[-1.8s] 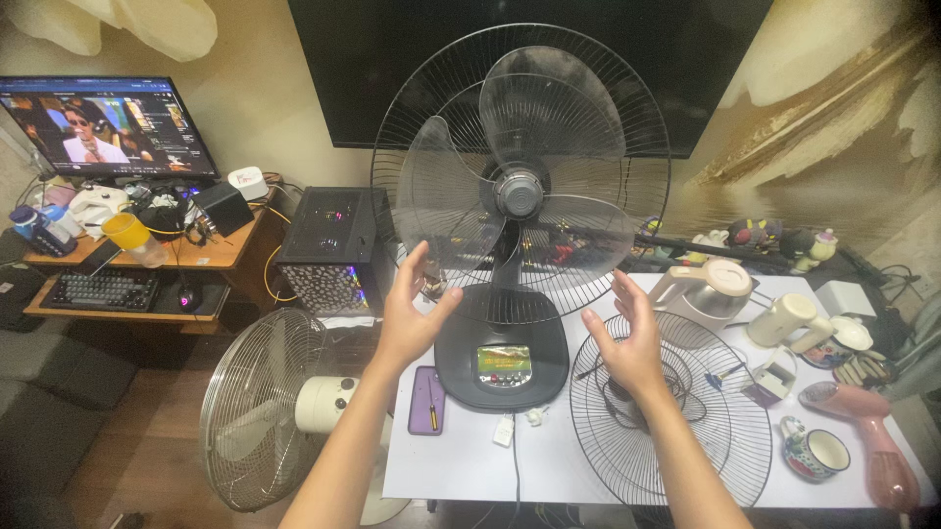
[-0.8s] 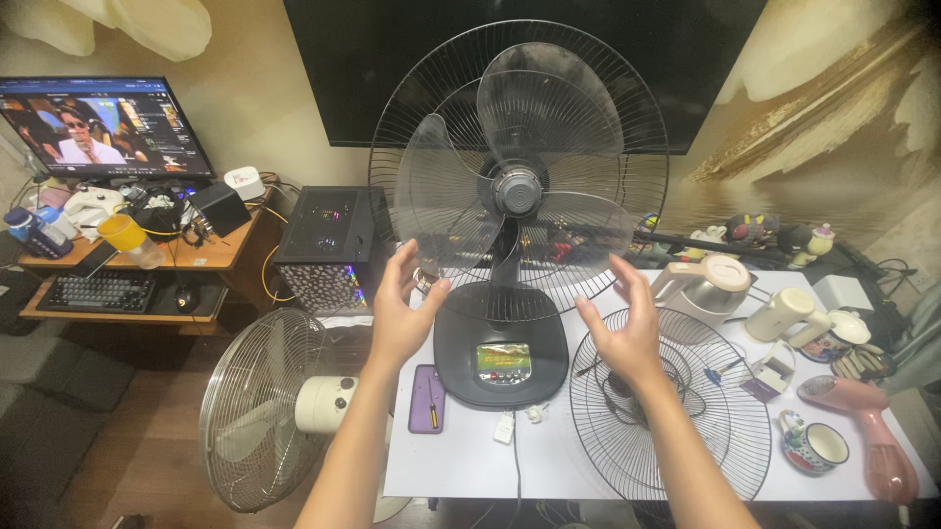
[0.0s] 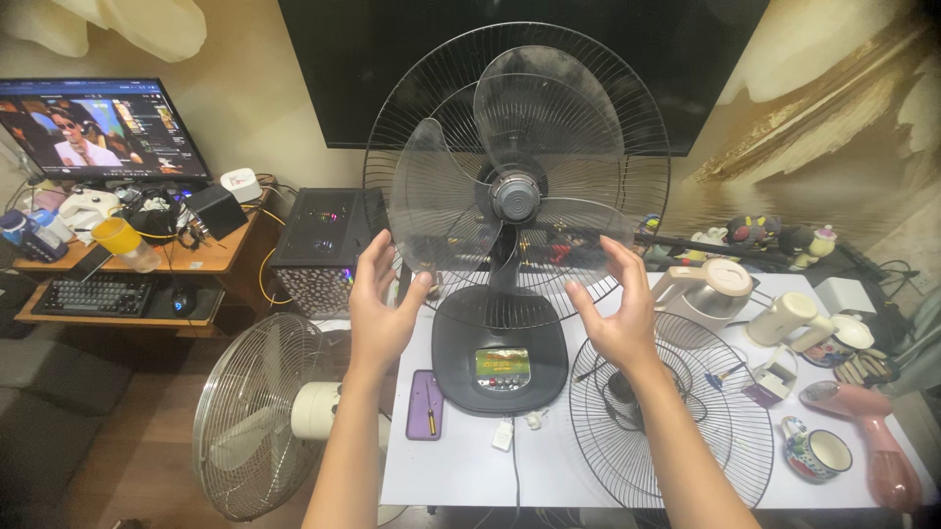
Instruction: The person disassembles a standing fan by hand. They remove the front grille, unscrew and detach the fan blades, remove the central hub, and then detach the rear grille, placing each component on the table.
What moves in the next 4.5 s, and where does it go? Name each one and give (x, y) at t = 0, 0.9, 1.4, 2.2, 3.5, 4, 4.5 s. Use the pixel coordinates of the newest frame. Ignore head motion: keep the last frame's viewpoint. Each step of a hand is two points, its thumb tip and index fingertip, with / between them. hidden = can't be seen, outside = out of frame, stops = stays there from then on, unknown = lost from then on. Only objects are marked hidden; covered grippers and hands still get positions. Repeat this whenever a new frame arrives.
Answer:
left hand: (425, 275)/(385, 232) (423, 271)/(377, 228) (450, 285)/(379, 228) (470, 280)/(379, 223) stops
right hand: (571, 285)/(604, 239) (556, 260)/(589, 208) (522, 244)/(521, 189) (517, 229)/(510, 188) (508, 223)/(518, 183) (509, 225)/(526, 193) (506, 220)/(526, 189)

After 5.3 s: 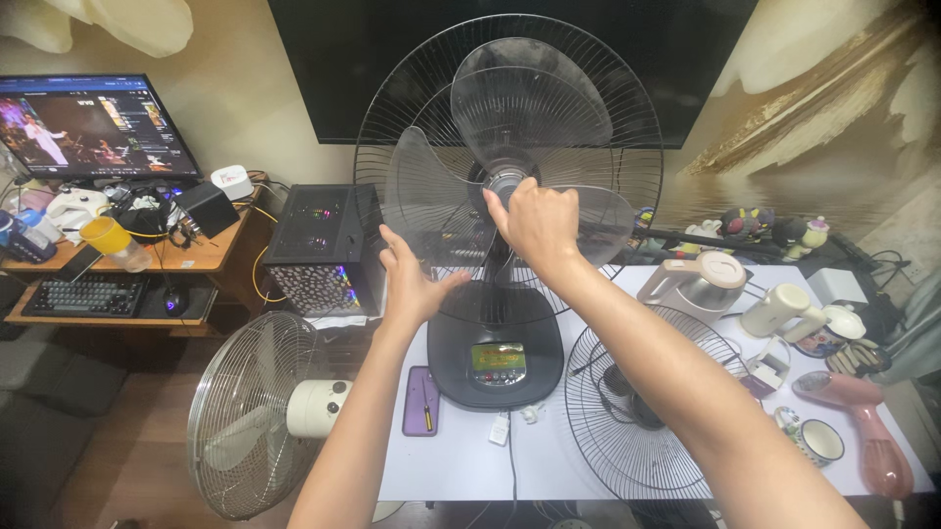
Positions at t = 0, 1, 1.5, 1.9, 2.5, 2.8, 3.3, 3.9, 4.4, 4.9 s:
right hand: (485, 194)/(528, 211) (489, 211)/(505, 186) (489, 209)/(508, 187) (485, 196)/(517, 186) (478, 198)/(521, 180) (475, 214)/(524, 181) (504, 225)/(507, 179) (498, 222)/(509, 182) (480, 207)/(525, 185) (476, 196)/(526, 198)

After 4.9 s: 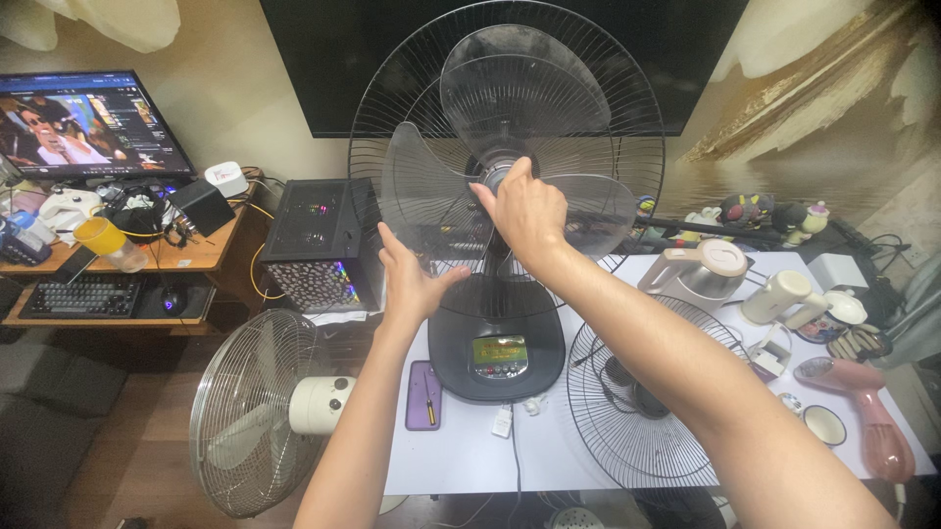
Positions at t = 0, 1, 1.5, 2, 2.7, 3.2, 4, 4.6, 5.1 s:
right hand: (471, 188)/(522, 189) (518, 235)/(483, 203) (523, 223)/(485, 198) (497, 210)/(485, 177) (488, 207)/(490, 168) (497, 226)/(475, 185) (518, 228)/(478, 193) (516, 210)/(488, 180) (493, 208)/(496, 168)

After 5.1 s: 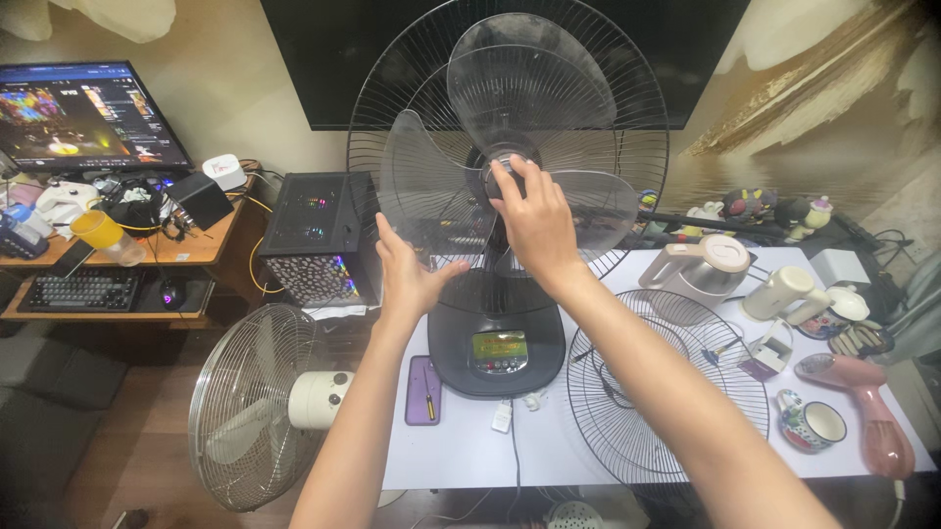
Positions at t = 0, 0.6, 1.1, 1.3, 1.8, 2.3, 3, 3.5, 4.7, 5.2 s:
right hand: (495, 202)/(498, 161) (492, 199)/(503, 159) (499, 221)/(483, 172) (502, 218)/(478, 179) (506, 210)/(482, 181) (504, 210)/(483, 181) (488, 201)/(495, 161) (485, 198)/(497, 158) (487, 201)/(499, 160) (512, 211)/(512, 172)

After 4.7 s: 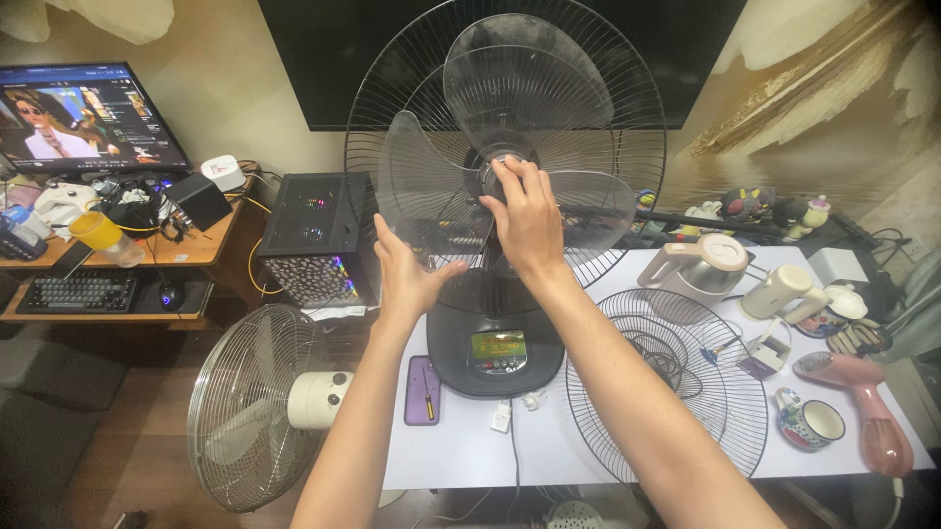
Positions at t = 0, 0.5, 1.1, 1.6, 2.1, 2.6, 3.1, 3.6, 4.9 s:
right hand: (485, 200)/(497, 159) (510, 210)/(510, 171) (493, 203)/(527, 181) (487, 167)/(528, 196) (474, 190)/(545, 154) (506, 208)/(486, 168) (488, 202)/(515, 167) (483, 197)/(523, 165) (475, 236)/(508, 234)

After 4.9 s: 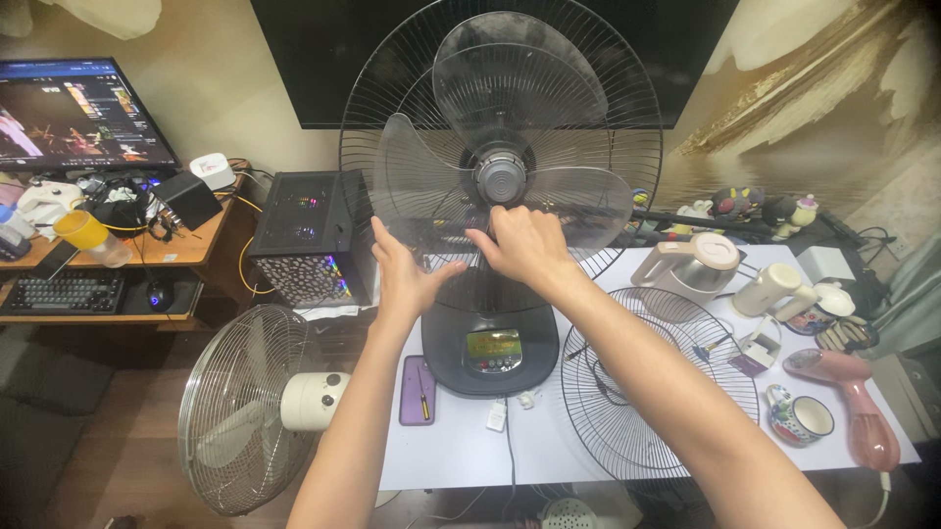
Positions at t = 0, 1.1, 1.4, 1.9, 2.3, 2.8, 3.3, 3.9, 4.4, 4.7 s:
round gray fan blade locking cap: (501, 181) (500, 182) (502, 183) (522, 192) (544, 218) (555, 250) (571, 309) (609, 368) (619, 375) (619, 375)
right hand: (471, 235)/(504, 233) (495, 212)/(497, 157) (494, 211)/(504, 161) (507, 218)/(526, 165) (566, 221)/(537, 202) (578, 248)/(545, 238) (593, 308)/(561, 292) (624, 365)/(594, 368) (627, 377)/(617, 378) (624, 378)/(617, 377)

